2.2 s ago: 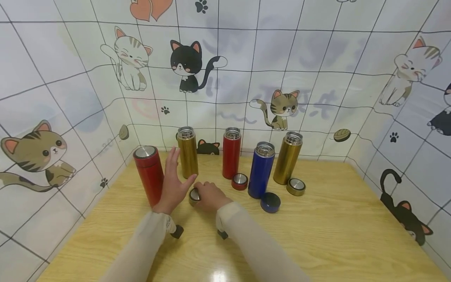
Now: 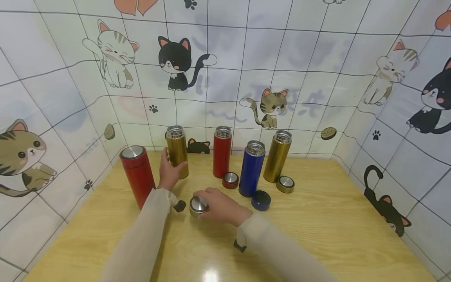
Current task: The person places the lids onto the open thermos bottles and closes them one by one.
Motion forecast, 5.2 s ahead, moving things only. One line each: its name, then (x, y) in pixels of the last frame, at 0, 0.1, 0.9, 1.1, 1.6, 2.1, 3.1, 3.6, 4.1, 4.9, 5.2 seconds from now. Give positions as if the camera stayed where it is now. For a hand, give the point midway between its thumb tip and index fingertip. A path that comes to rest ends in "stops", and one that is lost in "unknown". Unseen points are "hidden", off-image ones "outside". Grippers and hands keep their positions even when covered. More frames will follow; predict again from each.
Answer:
gold thermos bottle: (177, 152) (178, 152) (178, 152) (179, 153) (181, 155) (183, 157) (189, 161) (192, 164) (195, 166) (197, 174) (199, 176)
gold lid with steel top: (199, 206) (199, 205) (202, 199) (202, 199) (201, 195) (200, 193) (200, 185) (201, 182) (202, 180) (209, 174) (211, 170)
left hand: (179, 154) (179, 154) (181, 155) (182, 155) (185, 157) (187, 159) (193, 165) (194, 169) (197, 171) (201, 176) (204, 178)
right hand: (199, 207) (198, 207) (201, 200) (201, 199) (201, 197) (199, 195) (199, 185) (201, 183) (202, 180) (209, 174) (211, 171)

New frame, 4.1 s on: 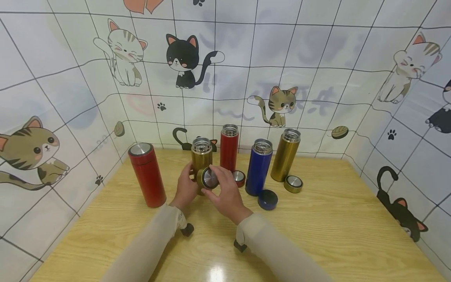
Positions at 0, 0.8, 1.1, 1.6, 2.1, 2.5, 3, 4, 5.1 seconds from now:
gold thermos bottle: (202, 164) (203, 172) (204, 174) (206, 179) (208, 181) (210, 184) stops
gold lid with steel top: (208, 178) (214, 172) (217, 168) (218, 162) (218, 157) (214, 154) (209, 153) stops
left hand: (204, 169) (207, 175) (210, 176) (211, 180) (214, 183) (215, 184) (215, 185) (215, 178) (214, 167)
right hand: (208, 178) (215, 172) (217, 169) (219, 163) (219, 157) (214, 154) (209, 154) (210, 158) (212, 157)

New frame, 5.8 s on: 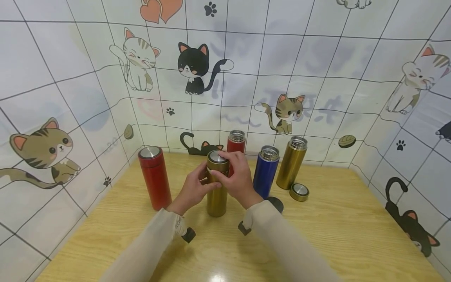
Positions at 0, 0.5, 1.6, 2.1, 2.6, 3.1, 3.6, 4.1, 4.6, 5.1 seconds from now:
right hand: (217, 162) (217, 161) (215, 161) (217, 162) (222, 163) (221, 163) (221, 159) (223, 165) (223, 163) (229, 161)

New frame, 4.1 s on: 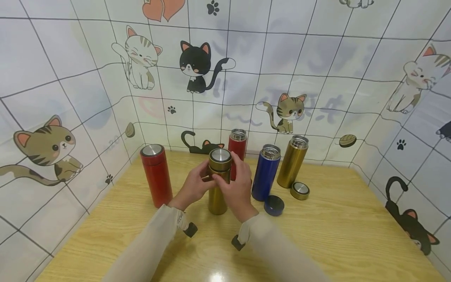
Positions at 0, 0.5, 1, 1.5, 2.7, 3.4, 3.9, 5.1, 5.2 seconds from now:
right hand: (225, 163) (225, 161) (231, 160) (235, 160) (218, 160) stops

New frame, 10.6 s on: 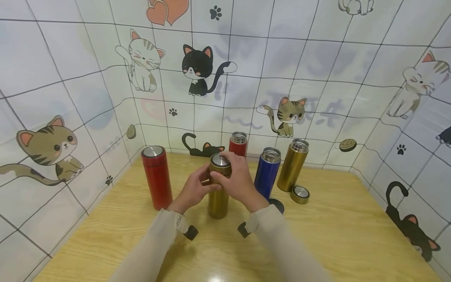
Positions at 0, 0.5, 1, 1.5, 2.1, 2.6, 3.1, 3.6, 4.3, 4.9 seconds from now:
gold thermos bottle: (219, 193) (220, 194) (219, 194) (219, 195) (219, 195) (219, 195) (218, 195) (218, 195) (212, 186) (210, 181)
gold lid with steel top: (220, 163) (222, 165) (221, 164) (220, 164) (221, 165) (221, 165) (219, 165) (218, 165) (213, 156) (211, 152)
left hand: (222, 173) (223, 174) (224, 176) (222, 175) (222, 176) (222, 176) (222, 176) (223, 175) (215, 167) (212, 163)

